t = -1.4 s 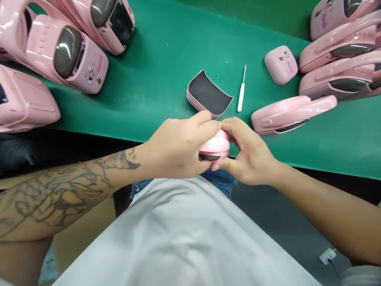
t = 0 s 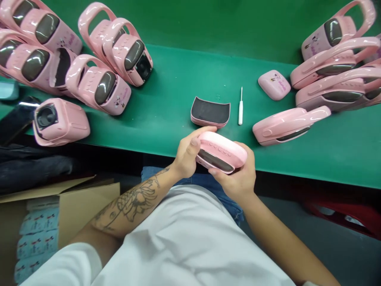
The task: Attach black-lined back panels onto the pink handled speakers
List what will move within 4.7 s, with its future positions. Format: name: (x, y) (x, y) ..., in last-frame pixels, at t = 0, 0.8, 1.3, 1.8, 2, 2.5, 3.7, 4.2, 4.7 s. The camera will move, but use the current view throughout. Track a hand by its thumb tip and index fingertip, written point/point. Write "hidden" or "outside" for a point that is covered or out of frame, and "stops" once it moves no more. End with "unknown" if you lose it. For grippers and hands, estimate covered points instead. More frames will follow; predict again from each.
pink handled speaker: (220, 153) (170, 146) (174, 149) (178, 149) (177, 148) (176, 149) (179, 149) stops
left hand: (194, 137)/(215, 129) (124, 127)/(169, 128) (178, 167)/(171, 129) (184, 169)/(176, 131) (186, 170)/(176, 132) (181, 160)/(184, 130) (185, 167)/(184, 130) (180, 161)/(178, 130) (182, 167)/(179, 129)
right hand: (208, 170)/(231, 144) (171, 173)/(188, 131) (178, 167)/(189, 125) (190, 160)/(191, 127) (189, 162)/(190, 127) (184, 160)/(184, 128) (180, 166)/(181, 127) (178, 159)/(186, 126) (178, 157)/(188, 124)

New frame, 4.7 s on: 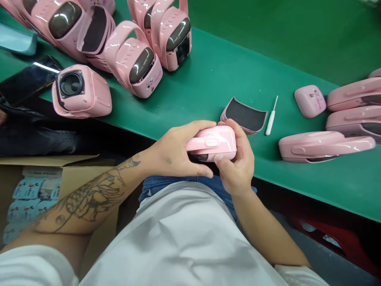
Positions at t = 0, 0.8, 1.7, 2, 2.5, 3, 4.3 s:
pink handled speaker: (213, 144) (220, 140) (246, 168) (222, 265) outside (219, 284) outside
left hand: (213, 166)/(217, 126) (224, 159)/(227, 126) (225, 185)/(241, 141) (220, 220)/(258, 172) (239, 283)/(278, 229) (215, 205)/(243, 202) (207, 122)/(217, 106)
right hand: (214, 155)/(227, 122) (218, 163)/(220, 117) (314, 172)/(251, 146) (267, 207)/(208, 210) (243, 257)/(200, 255) unknown

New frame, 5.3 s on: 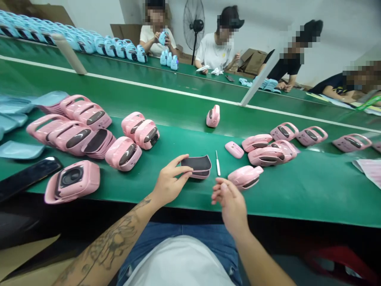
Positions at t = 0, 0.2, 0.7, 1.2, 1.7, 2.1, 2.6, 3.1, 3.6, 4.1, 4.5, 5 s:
pink handled speaker: (147, 134) (147, 134) (147, 134) (147, 136) (172, 157) (176, 201) (168, 198) (175, 199) (177, 203) (179, 207) (182, 209) (186, 208)
black-lined pink panel: (196, 164) (220, 194) (227, 197) (211, 192) (230, 172) (218, 175) (189, 207) (185, 205) (186, 209) (181, 216) (183, 218) (187, 218)
left hand: (190, 173)/(194, 173) (207, 201)/(213, 201) (205, 202)/(210, 189) (142, 138)/(136, 133) (165, 147)/(157, 153) (162, 218)/(166, 185) (172, 219)/(164, 183) (181, 218)/(173, 183) (186, 220)/(177, 186) (175, 211)/(175, 192) (179, 209)/(183, 194) (188, 205)/(190, 192)
right hand: (222, 180)/(214, 178) (235, 189)/(211, 186) (246, 192)/(221, 186) (232, 184)/(203, 181) (246, 179)/(228, 158) (234, 179)/(216, 166) (184, 219)/(192, 185) (178, 222)/(189, 185) (178, 231)/(187, 186) (185, 228)/(179, 208) (188, 231)/(180, 211) (191, 232)/(183, 214)

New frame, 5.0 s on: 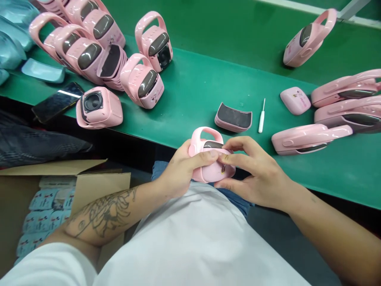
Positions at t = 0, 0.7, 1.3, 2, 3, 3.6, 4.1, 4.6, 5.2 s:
pink handled speaker: (211, 156) (209, 155) (198, 139) (194, 136) (210, 141) (213, 141) (214, 141) (212, 140) (214, 134)
black-lined pink panel: (215, 165) (212, 160) (200, 143) (193, 148) hidden hidden hidden hidden hidden
left hand: (223, 151)/(223, 138) (211, 139)/(213, 148) (191, 121)/(206, 121) (172, 121)/(186, 121) (213, 159)/(218, 123) (221, 161)/(222, 126) (216, 161)/(219, 124) (219, 156)/(216, 125) (216, 150)/(219, 120)
right hand: (217, 180)/(213, 160) (216, 175)/(209, 145) (215, 144)/(197, 149) (196, 161)/(204, 131) (219, 156)/(225, 122) (220, 153)/(224, 126) (225, 150)/(229, 124) (217, 148)/(225, 125) (219, 148)/(228, 117)

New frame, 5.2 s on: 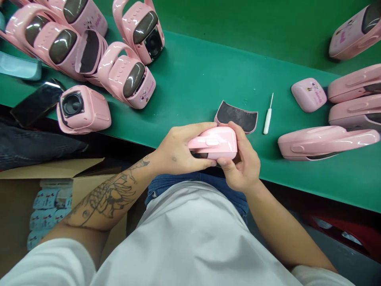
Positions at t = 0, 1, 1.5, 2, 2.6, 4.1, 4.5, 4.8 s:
pink handled speaker: (213, 144) (208, 123) outside (255, 6) stops
pink handled speaker: (323, 143) (323, 143) (302, 140) (247, 150) (178, 163) (196, 193) (196, 195) (195, 197)
left hand: (215, 162)/(219, 126) (211, 139)/(205, 106) (258, 2)/outside (277, 133)/(276, 99) (153, 163)/(183, 155) (192, 212)/(199, 174) (195, 215)/(199, 175) (201, 224)/(205, 178)
right hand: (218, 161)/(229, 124) (304, 172)/(337, 154) (337, 141)/(345, 117) unknown

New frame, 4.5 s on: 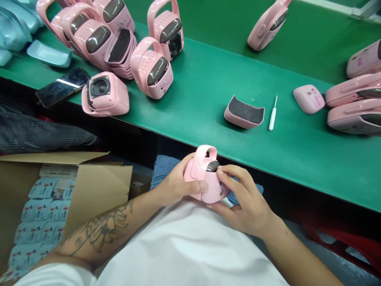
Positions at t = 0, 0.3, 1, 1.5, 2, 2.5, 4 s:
pink handled speaker: (207, 176) (207, 176) (206, 178) (205, 182) (205, 186) (201, 181) (192, 180)
left hand: (209, 186)/(210, 157) (216, 190)/(218, 157) (217, 193)/(214, 159) (220, 195)/(215, 165) (218, 192)/(216, 168) (202, 172)/(207, 169) (184, 164)/(200, 167)
right hand: (210, 198)/(216, 173) (210, 200)/(217, 172) (212, 207)/(219, 177) (211, 211)/(215, 181) (207, 210)/(210, 183) (209, 201)/(207, 168) (206, 186)/(192, 182)

